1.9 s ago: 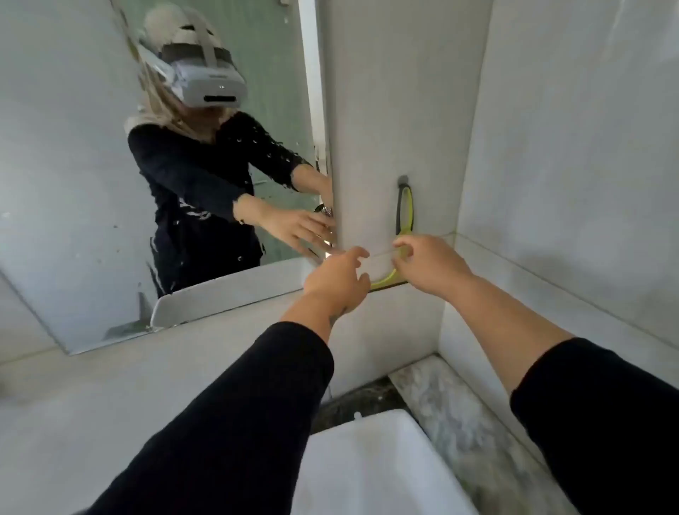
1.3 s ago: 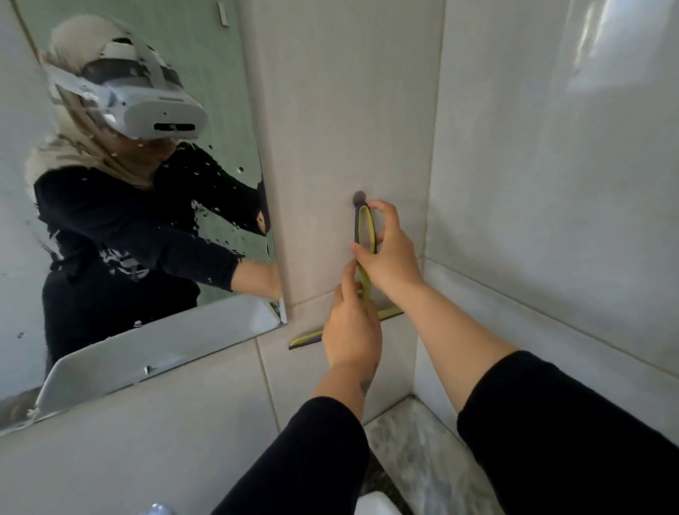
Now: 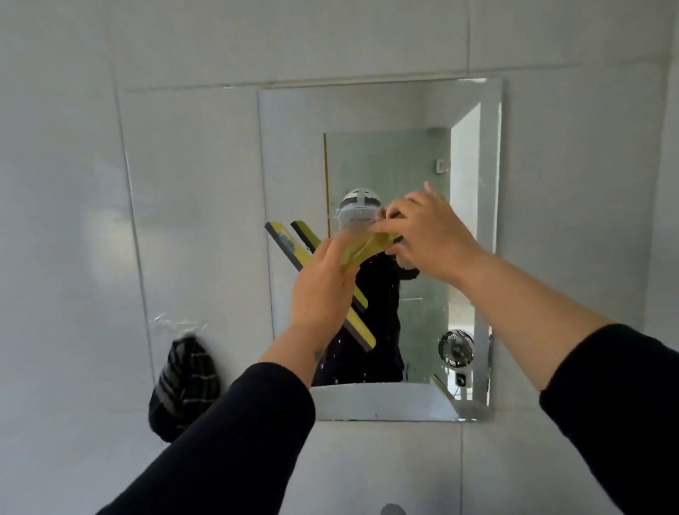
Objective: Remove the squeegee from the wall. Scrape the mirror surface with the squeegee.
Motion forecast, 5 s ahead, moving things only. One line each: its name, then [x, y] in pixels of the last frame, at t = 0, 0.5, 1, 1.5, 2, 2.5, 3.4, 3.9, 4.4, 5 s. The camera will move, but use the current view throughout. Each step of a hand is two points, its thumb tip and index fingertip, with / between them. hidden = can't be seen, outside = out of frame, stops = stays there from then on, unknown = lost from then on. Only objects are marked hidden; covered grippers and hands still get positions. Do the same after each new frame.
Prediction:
yellow and grey squeegee: [355, 252] [301, 105] [285, 97] [354, 98] [433, 98] [475, 114] [353, 159] [334, 169] [387, 170] [467, 191]
left hand: [357, 261]/[360, 235] [303, 238]/[288, 213] [339, 252]/[287, 211] [339, 254]/[286, 213] [354, 252]/[311, 202] [357, 253]/[313, 202] [327, 260]/[283, 218] [323, 259]/[275, 218] [324, 259]/[289, 209] [343, 253]/[307, 212]
right hand: [386, 246]/[367, 224] [339, 101]/[320, 83] [322, 96]/[296, 75] [396, 96]/[369, 78] [476, 110]/[450, 85] [487, 138]/[488, 113] [341, 187]/[358, 159] [361, 189]/[342, 158] [418, 190]/[397, 164] [479, 220]/[472, 189]

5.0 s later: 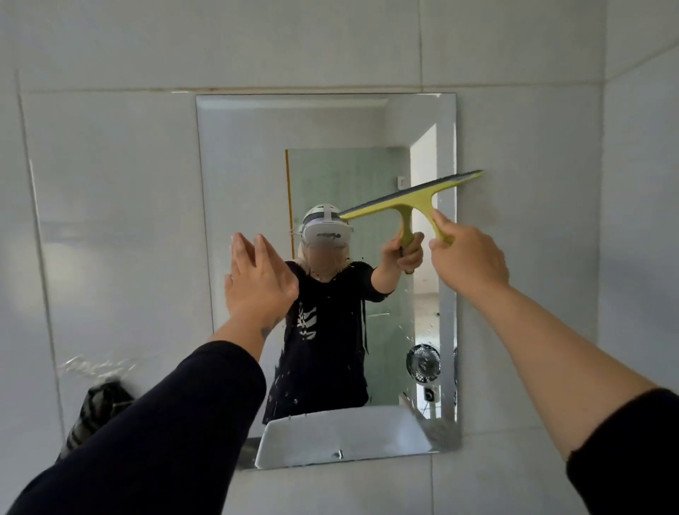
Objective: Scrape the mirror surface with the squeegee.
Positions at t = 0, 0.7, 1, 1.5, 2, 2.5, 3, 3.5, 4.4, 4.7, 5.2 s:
yellow and grey squeegee: [425, 207] [361, 248] [318, 251] [293, 271] [353, 270] [407, 282] [396, 311] [308, 340] [363, 356] [409, 361] [412, 393]
left hand: [296, 275]/[254, 231] [260, 282]/[227, 234] [238, 288]/[208, 235] [260, 304]/[230, 254] [285, 317]/[264, 264] [297, 324]/[277, 269] [293, 318]/[274, 271] [239, 348]/[228, 305] [296, 379]/[286, 326] [307, 389]/[295, 335] [306, 389]/[295, 336]
right hand: [439, 238]/[430, 205] [348, 278]/[365, 248] [307, 289]/[320, 250] [324, 297]/[298, 262] [389, 293]/[360, 264] [421, 314]/[411, 279] [388, 345]/[398, 311] [301, 376]/[313, 340] [398, 384]/[368, 349] [433, 391]/[416, 354] [405, 429]/[412, 392]

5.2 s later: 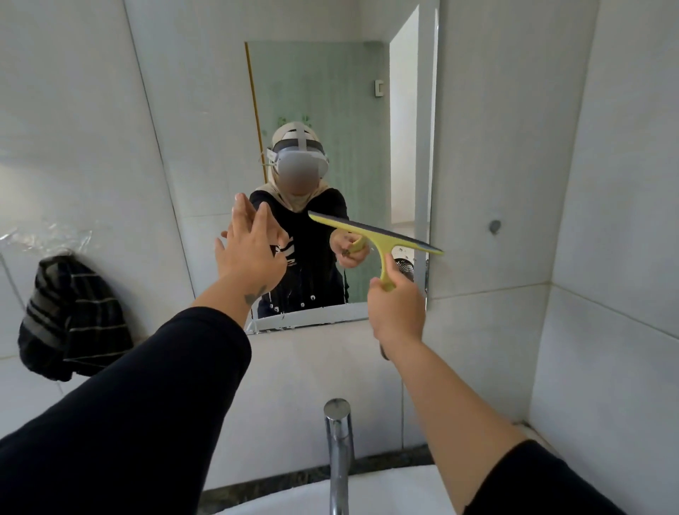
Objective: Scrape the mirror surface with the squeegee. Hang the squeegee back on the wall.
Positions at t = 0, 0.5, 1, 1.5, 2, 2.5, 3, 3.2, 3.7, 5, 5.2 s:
yellow and grey squeegee: [384, 247] [299, 269] [245, 294] [286, 291] [370, 285] [405, 312] [440, 360] [472, 380] [496, 347] [497, 279] [496, 280]
left hand: [278, 253]/[263, 202] [217, 267]/[204, 213] [214, 283]/[199, 233] [259, 294]/[248, 242] [308, 302]/[306, 249] [316, 307]/[314, 250] [376, 326]/[377, 283] [435, 339]/[443, 302] [474, 343]/[477, 332] [499, 339]/[491, 287] [495, 339]/[489, 289]
right hand: [376, 279]/[384, 248] [295, 301]/[310, 269] [265, 328]/[261, 287] [338, 322]/[303, 287] [403, 316]/[378, 282] [416, 349]/[407, 312] [463, 383]/[451, 346] [504, 393]/[475, 369] [514, 338]/[490, 315] [485, 256]/[498, 226] [483, 259]/[500, 227]

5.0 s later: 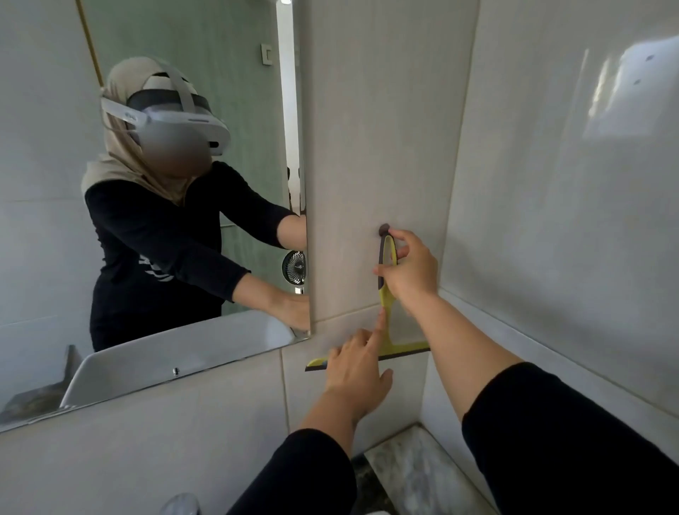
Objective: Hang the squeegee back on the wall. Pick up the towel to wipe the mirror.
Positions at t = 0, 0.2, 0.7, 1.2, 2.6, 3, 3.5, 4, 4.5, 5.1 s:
yellow and grey squeegee: [386, 299] [385, 299] [379, 319] stops
left hand: [390, 364]/[382, 303] [387, 364]/[380, 304] [275, 379]/[288, 358] outside unknown
right hand: [374, 267]/[387, 231] [372, 270]/[389, 230] [293, 361]/[313, 341] outside unknown

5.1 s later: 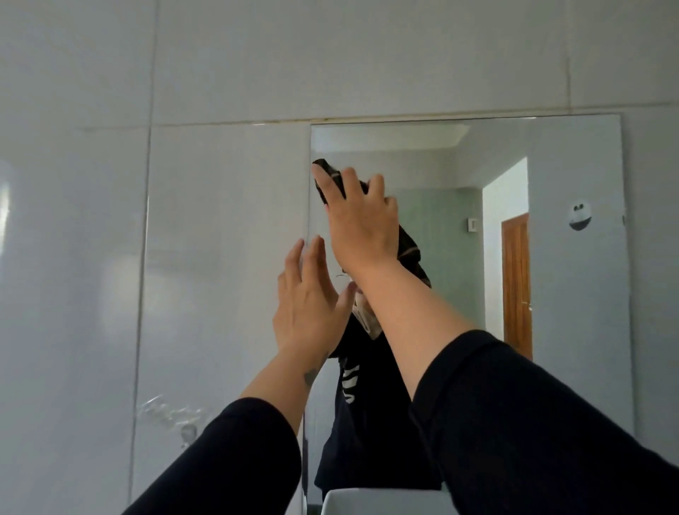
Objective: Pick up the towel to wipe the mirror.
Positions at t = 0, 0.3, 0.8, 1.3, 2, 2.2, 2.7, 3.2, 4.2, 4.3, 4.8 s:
black striped towel: [369, 218] [385, 264] [550, 263] [586, 327] [375, 326] [368, 362] [497, 385] [612, 455] [392, 505] [429, 509] outside
left hand: [352, 279]/[315, 233] [344, 311]/[311, 271] [366, 324]/[313, 274] [365, 328]/[315, 275] [319, 347]/[291, 294] [323, 383]/[287, 334] [350, 409]/[304, 350] [344, 413]/[304, 350] [313, 481]/[295, 421] [338, 499]/[310, 436] outside/[315, 460]
right hand: [336, 212]/[322, 162] [352, 271]/[327, 229] [516, 243]/[523, 200] [583, 283]/[615, 250] [347, 323]/[329, 268] [336, 365]/[307, 316] [456, 358]/[452, 317] [605, 409]/[636, 377] [374, 487]/[338, 440] [401, 480]/[373, 436] outside/[591, 481]

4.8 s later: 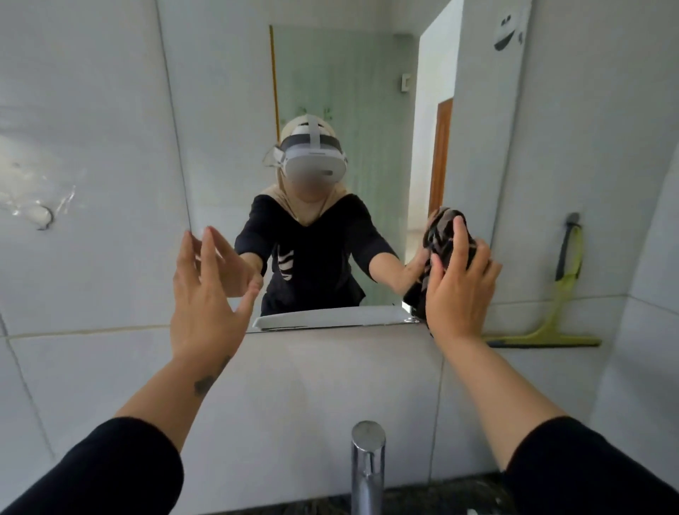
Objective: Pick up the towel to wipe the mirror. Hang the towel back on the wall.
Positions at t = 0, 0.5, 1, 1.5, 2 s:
black striped towel: [443, 260] [378, 290] [220, 336] [32, 277] [55, 291]
left hand: [258, 279]/[203, 225] [246, 280]/[203, 227] [147, 315]/[148, 281] outside [16, 232]/[30, 212]
right hand: [437, 254]/[460, 220] [366, 284]/[384, 251] [201, 340]/[167, 295] [25, 230]/[9, 188] [87, 270]/[69, 227]

